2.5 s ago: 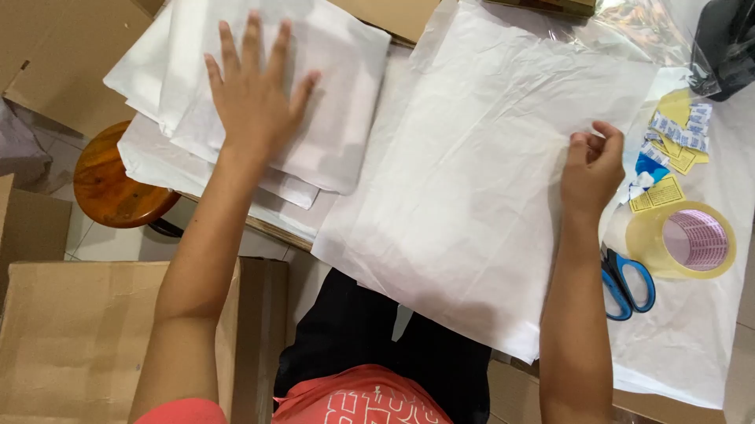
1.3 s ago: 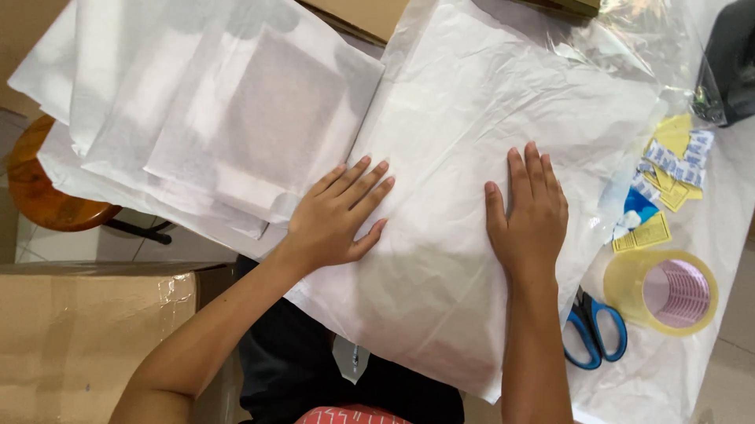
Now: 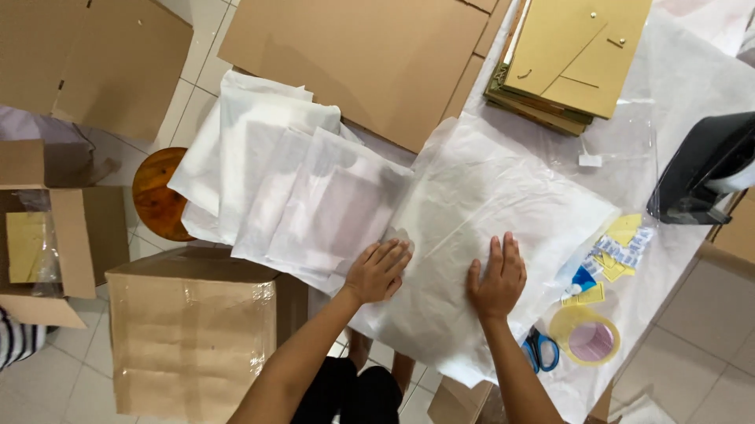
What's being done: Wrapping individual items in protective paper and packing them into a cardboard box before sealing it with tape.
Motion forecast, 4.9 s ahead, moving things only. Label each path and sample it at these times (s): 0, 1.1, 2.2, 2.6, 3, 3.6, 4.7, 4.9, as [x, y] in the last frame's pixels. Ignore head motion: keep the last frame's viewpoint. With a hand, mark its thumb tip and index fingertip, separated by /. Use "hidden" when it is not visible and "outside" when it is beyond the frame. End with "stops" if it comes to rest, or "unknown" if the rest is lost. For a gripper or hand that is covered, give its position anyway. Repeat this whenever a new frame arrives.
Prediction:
brown cardboard box: [366, 53] [366, 53] [366, 46] [367, 36] [397, 26] [617, 78] [518, 249] [520, 267]
left hand: [399, 272]/[412, 254] [401, 270]/[418, 250] [368, 283]/[386, 255] [310, 283]/[321, 240] [318, 277]/[320, 229] [306, 270]/[321, 237] outside/[549, 382] outside/[562, 423]
right hand: [476, 260]/[493, 238] [401, 135]/[415, 103] [373, 112]/[425, 113] [391, 89]/[409, 93] [424, 70]/[457, 60] [611, 350]/[672, 346] outside outside

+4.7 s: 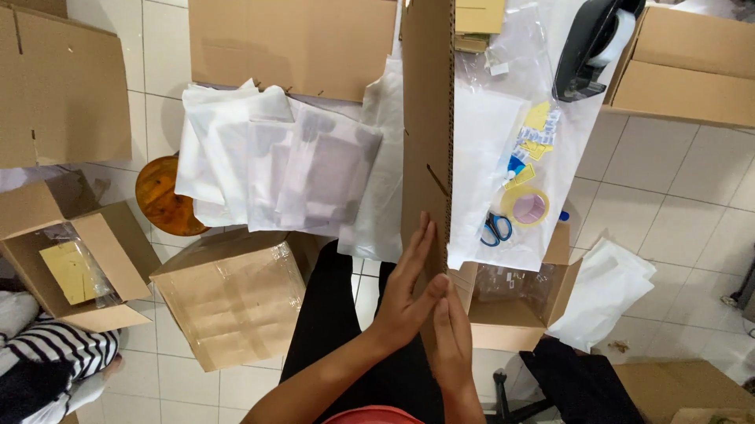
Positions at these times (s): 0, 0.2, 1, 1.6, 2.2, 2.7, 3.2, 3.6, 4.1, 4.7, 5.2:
brown cardboard box: [429, 159] [437, 173] [458, 190] [467, 188] [473, 191] [490, 203] [483, 217] [501, 216] [516, 208] [514, 197] [509, 187]
left hand: [444, 275]/[432, 222] [447, 287]/[437, 236] [438, 294]/[437, 252] [430, 282]/[432, 230] [403, 269]/[393, 225] [387, 253]/[375, 205] [378, 216]/[368, 171] [394, 198]/[397, 149] [408, 190]/[416, 143] [409, 182]/[416, 137] [425, 178]/[417, 134]
right hand: [442, 300]/[444, 269] [448, 313]/[449, 283] [433, 315]/[438, 283] [425, 302]/[454, 274] [463, 308]/[485, 284] [483, 326]/[549, 306] [489, 336]/[532, 328] [476, 330]/[509, 323] [491, 328]/[530, 334] [491, 263]/[472, 244] [458, 203]/[461, 208]

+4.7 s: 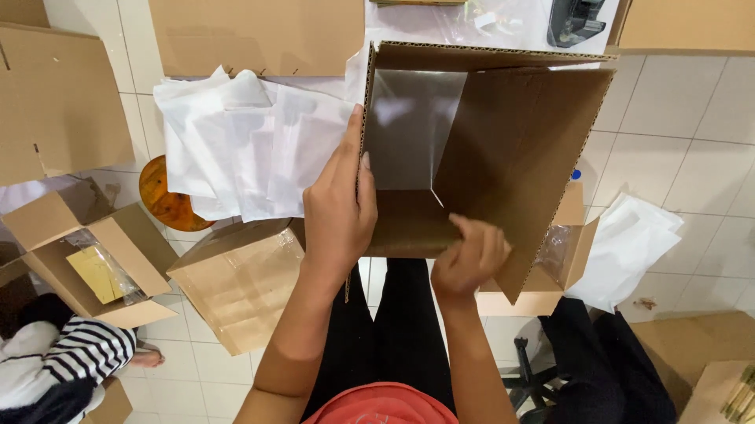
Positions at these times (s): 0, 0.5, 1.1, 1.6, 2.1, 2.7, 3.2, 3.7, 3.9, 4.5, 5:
left hand: [361, 159]/[361, 110] [374, 154]/[358, 106] [428, 222]/[413, 188] [425, 221]/[412, 188] [429, 218]/[415, 183] [426, 220]/[418, 185] [423, 224]/[420, 191] [421, 323]/[425, 309] [371, 218]/[325, 158] [374, 204]/[368, 150] [379, 203]/[371, 149]
right hand: [469, 236]/[449, 217] [435, 175]/[439, 179] [452, 169]/[447, 158] [465, 81]/[493, 23] [452, 119]/[480, 75] [431, 144]/[467, 110] [425, 163]/[454, 132] [429, 161]/[456, 131] [427, 165]/[453, 131] [422, 168]/[447, 132] [425, 168]/[444, 131]

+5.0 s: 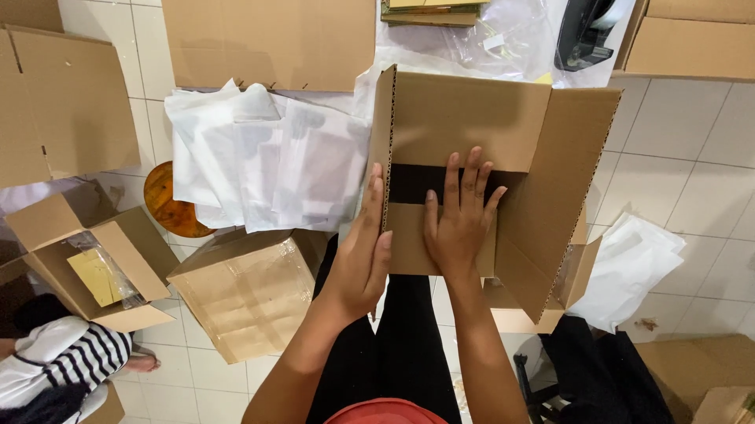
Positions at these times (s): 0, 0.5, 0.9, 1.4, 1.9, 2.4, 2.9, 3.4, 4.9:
brown cardboard box: [478, 186] [477, 190] [472, 186] [469, 183] [467, 186] [456, 188] [440, 184] [435, 176] [433, 173]
left hand: [387, 231]/[380, 177] [389, 244]/[389, 174] [454, 229]/[434, 172] [449, 210]/[429, 162] [444, 201]/[423, 159] [436, 201]/[415, 159] [436, 199]/[415, 158] [432, 193]/[411, 152] [407, 184]/[399, 146]
right hand: [431, 191]/[452, 156] [429, 194]/[450, 158] [434, 196]/[449, 163] [456, 204]/[455, 165] [589, 238]/[619, 195] [536, 228]/[567, 182] [472, 212]/[502, 165] [434, 186]/[461, 148] [452, 182]/[470, 145]

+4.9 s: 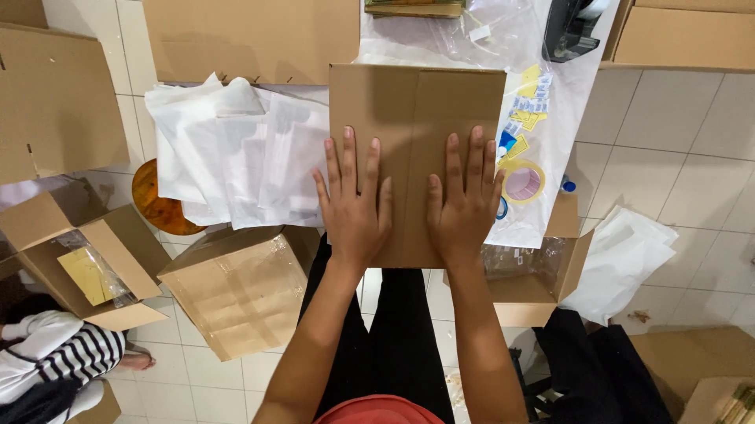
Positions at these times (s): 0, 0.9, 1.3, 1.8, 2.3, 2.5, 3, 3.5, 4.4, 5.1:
roll of clear packing tape: [521, 181] [521, 181] [519, 180] [537, 176] [466, 171] [460, 158] [454, 188] [455, 179] [449, 173] [446, 171]
left hand: [387, 178]/[377, 140] [436, 95]/[425, 60] [438, 94]/[426, 60] [432, 100]/[421, 64] [429, 104]/[418, 65] [426, 102]/[415, 64] [425, 100]/[415, 65] [426, 101]/[416, 63] stops
right hand: [432, 176]/[450, 139] [514, 192]/[526, 161] [504, 205]/[506, 190] [554, 190]/[558, 182] [513, 182]/[506, 170] [497, 181]/[500, 144] [463, 235]/[465, 194] [449, 220]/[452, 209] [448, 204]/[432, 187] [438, 204]/[444, 176]

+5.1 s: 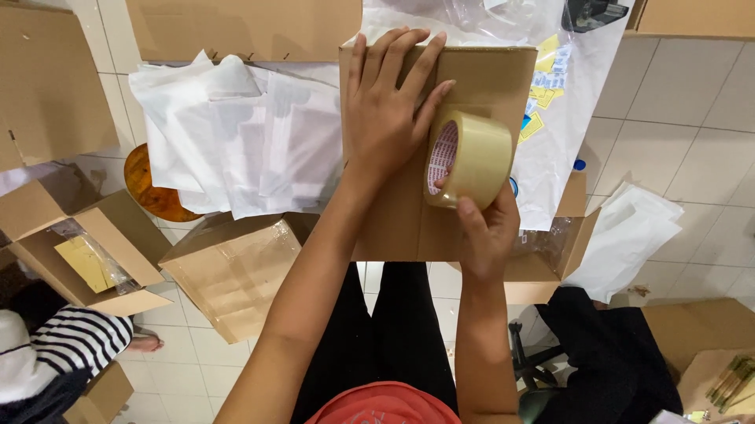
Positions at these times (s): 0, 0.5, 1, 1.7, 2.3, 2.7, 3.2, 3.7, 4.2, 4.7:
roll of clear packing tape: [468, 160] [461, 184] [465, 166] [460, 174] [455, 171] [452, 167] [448, 164] [447, 163] [446, 173] [446, 177]
left hand: [448, 80]/[443, 37] [448, 78]/[442, 37] [449, 80]/[441, 39] [448, 78]/[441, 38] [446, 181]/[455, 136] [455, 198]/[456, 158] [451, 190]/[442, 167] [453, 198]/[442, 187] [456, 204]/[419, 158] [444, 203]/[430, 185]
right hand: [461, 198]/[466, 165] [471, 210]/[459, 185] [459, 219]/[448, 187] [452, 225]/[447, 198] [466, 207]/[469, 164] [470, 203]/[458, 176] [474, 183]/[467, 205] [479, 197]/[461, 205] [476, 212]/[458, 195] [473, 223]/[461, 196]

